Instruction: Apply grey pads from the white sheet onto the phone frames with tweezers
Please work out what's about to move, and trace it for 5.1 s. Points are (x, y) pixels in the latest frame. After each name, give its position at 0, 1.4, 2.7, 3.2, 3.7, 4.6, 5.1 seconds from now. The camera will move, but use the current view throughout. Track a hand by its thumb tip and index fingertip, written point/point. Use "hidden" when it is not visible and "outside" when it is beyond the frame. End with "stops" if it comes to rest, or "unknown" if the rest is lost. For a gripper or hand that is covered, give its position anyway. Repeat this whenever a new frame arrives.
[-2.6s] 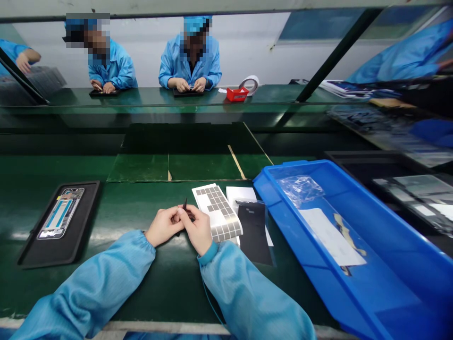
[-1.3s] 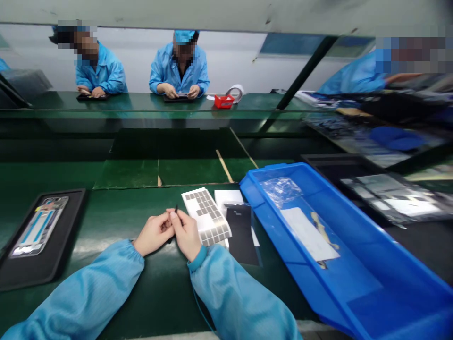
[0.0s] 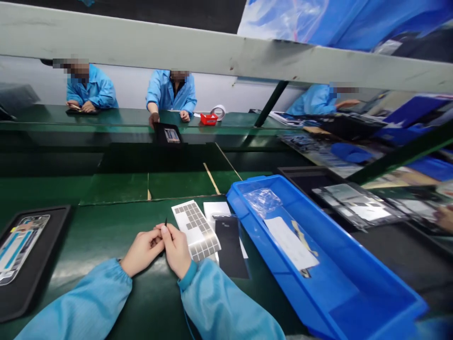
black tweezers: (166, 226) (166, 233) (244, 253) (212, 222) (209, 226) (207, 229) (206, 230)
white sheet of grey pads: (196, 230) (196, 230) (194, 228) (192, 236) (194, 240) stops
black tray with phone frame: (168, 134) (161, 160) (139, 267) stops
left hand: (165, 238)/(163, 246) (145, 164)/(141, 165) (201, 249)/(194, 232) (192, 252)/(191, 239) (193, 253)/(185, 229) stops
right hand: (163, 226)/(155, 228) (164, 226)/(157, 230) (222, 242)/(217, 232) (197, 221)/(197, 216) (192, 230)/(193, 226) (194, 233)/(196, 229) (194, 232)/(196, 229)

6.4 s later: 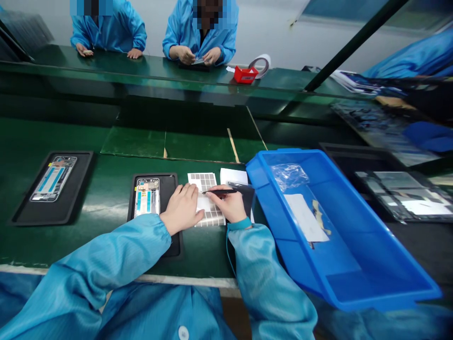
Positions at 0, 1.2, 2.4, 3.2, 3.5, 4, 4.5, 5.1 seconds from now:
black tweezers: (221, 192) (230, 191) (224, 194) (210, 191) (177, 190) stops
black tray with phone frame: (154, 212) (154, 212) (154, 212) (164, 219) (166, 223) stops
small grey pad: hidden (203, 193) (201, 196) (183, 197) (159, 192) (158, 195) stops
left hand: (203, 209)/(199, 188) (202, 202)/(201, 185) (197, 195)/(199, 197) (141, 202)/(143, 189) (148, 205)/(149, 192) (151, 206)/(152, 194) stops
right hand: (208, 193)/(209, 190) (213, 191)/(216, 189) (209, 195)/(211, 193) (195, 190)/(200, 189) (161, 193)/(167, 192) stops

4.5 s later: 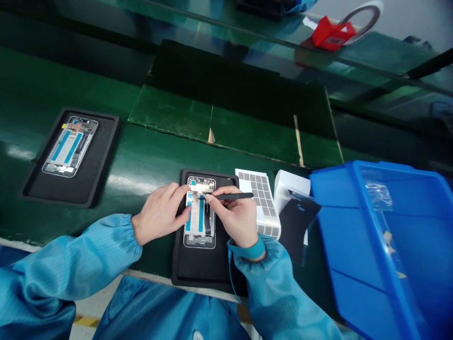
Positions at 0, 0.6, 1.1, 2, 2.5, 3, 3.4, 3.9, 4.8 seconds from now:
black tweezers: (228, 196) (228, 197) (228, 197) (230, 195) (231, 195) (230, 195) (229, 195) (230, 194) (243, 200)
black tray with phone frame: (207, 230) (207, 230) (207, 230) (207, 230) (207, 230) (207, 230) (207, 230) (207, 230) (88, 176)
left hand: (188, 206)/(190, 190) (188, 205)/(190, 191) (189, 207)/(193, 195) (188, 209)/(197, 196) (187, 216)/(193, 198) (189, 221)/(195, 203) (190, 217)/(193, 197) (184, 213)/(177, 199) (87, 160)/(75, 161)
right hand: (208, 195)/(214, 194) (208, 195)/(212, 195) (207, 195)/(212, 195) (210, 193)/(214, 193) (212, 193)/(216, 193) (211, 193)/(216, 193) (211, 194)/(215, 192) (212, 194)/(216, 192) (228, 193)/(225, 185)

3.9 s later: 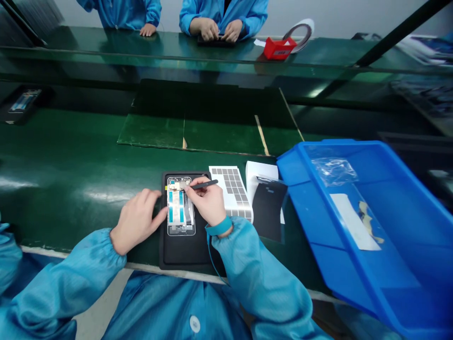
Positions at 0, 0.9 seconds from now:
black tray with phone frame: (186, 220) (88, 183)
left hand: (166, 207)/(161, 197) (87, 172)/(79, 175)
right hand: (185, 187)/(190, 186) (193, 182)/(192, 177)

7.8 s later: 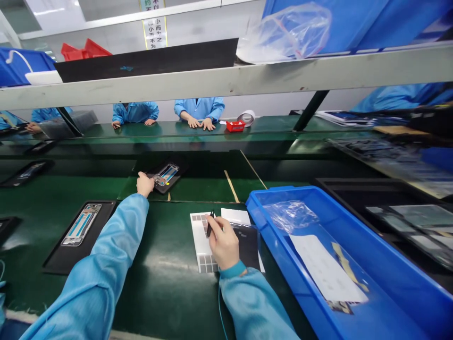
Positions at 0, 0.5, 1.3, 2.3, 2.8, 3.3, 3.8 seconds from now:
black tweezers: (210, 225) (226, 225) (222, 255) (219, 256) (229, 260) (212, 262) (207, 261)
black tray with phone frame: (166, 177) (154, 209) (163, 256) stops
small grey pad: hidden hidden hidden hidden (205, 257) (191, 261) (180, 261)
left hand: (153, 179)/(146, 176) (142, 192)/(142, 187) (203, 250)/(206, 245) (199, 247)/(207, 245) (198, 240)/(207, 241) (183, 261)/(184, 263) (175, 252)/(180, 248)
right hand: (215, 226)/(206, 216) (221, 220)/(219, 215) (209, 257)/(210, 254) (208, 256)/(209, 253) (214, 257)/(216, 255) (196, 262)/(198, 259) (192, 258)/(194, 257)

